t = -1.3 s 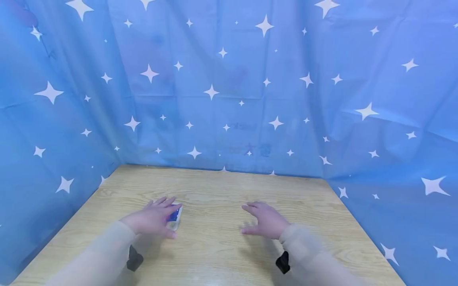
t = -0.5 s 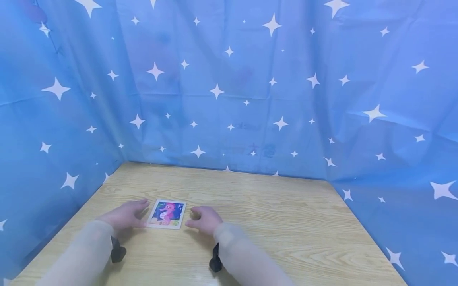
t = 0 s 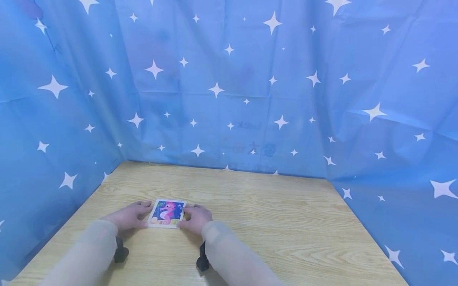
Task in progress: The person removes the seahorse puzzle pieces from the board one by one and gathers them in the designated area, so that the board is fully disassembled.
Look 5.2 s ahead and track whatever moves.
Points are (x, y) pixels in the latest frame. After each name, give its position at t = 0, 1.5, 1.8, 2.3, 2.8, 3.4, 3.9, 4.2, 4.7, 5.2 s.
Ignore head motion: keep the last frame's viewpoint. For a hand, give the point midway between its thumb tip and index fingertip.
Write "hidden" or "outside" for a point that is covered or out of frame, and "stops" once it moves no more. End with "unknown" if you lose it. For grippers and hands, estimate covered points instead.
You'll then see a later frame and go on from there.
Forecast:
seahorse puzzle board: (167, 214) (203, 222) (216, 225) (230, 230) (234, 231) stops
left hand: (158, 216) (194, 227) (208, 230) (221, 234) (224, 236) (231, 246) stops
right hand: (185, 217) (221, 226) (235, 230) (249, 236) (253, 237) (253, 237) (252, 234) (241, 217) (228, 219) (229, 220)

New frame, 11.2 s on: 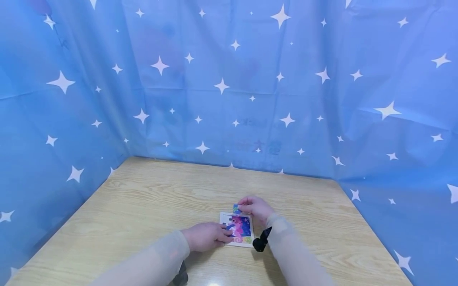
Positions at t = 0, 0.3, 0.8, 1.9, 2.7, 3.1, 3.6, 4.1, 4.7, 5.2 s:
blue-green puzzle piece: (237, 209) (256, 211) (275, 214) (277, 218) stops
right hand: (244, 207) (263, 208) (282, 212) (279, 213) (239, 217) (238, 220) stops

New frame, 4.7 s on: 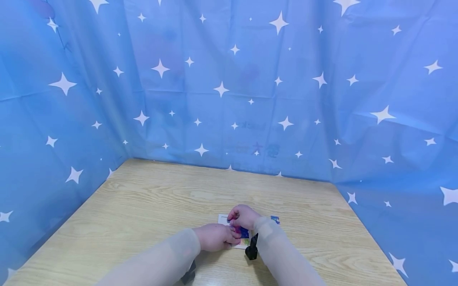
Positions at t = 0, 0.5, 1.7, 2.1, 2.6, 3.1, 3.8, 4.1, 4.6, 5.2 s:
pink seahorse head puzzle piece: (233, 221) (233, 221) (234, 221) (234, 221) (234, 221) (234, 217) (266, 217) (281, 219) (292, 222) (290, 222)
right hand: (235, 223) (235, 223) (238, 220) (239, 220) (240, 218) (241, 214) (273, 215) (288, 217) (299, 220) (298, 221)

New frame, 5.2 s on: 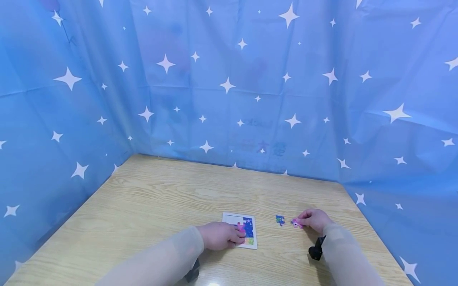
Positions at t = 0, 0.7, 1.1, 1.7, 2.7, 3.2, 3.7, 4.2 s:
right hand: (304, 222) (278, 211) (254, 219) (249, 225) (250, 225) (250, 221) (250, 221) (254, 220)

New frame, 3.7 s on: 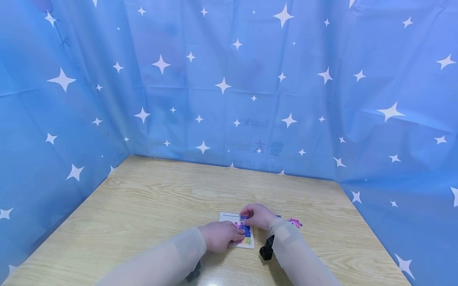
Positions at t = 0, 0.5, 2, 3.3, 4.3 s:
dark blue starry puzzle piece: (244, 219) (245, 220) (297, 218) (312, 226) (313, 226)
right hand: (247, 220) (251, 220) (304, 216) (318, 222) (248, 215)

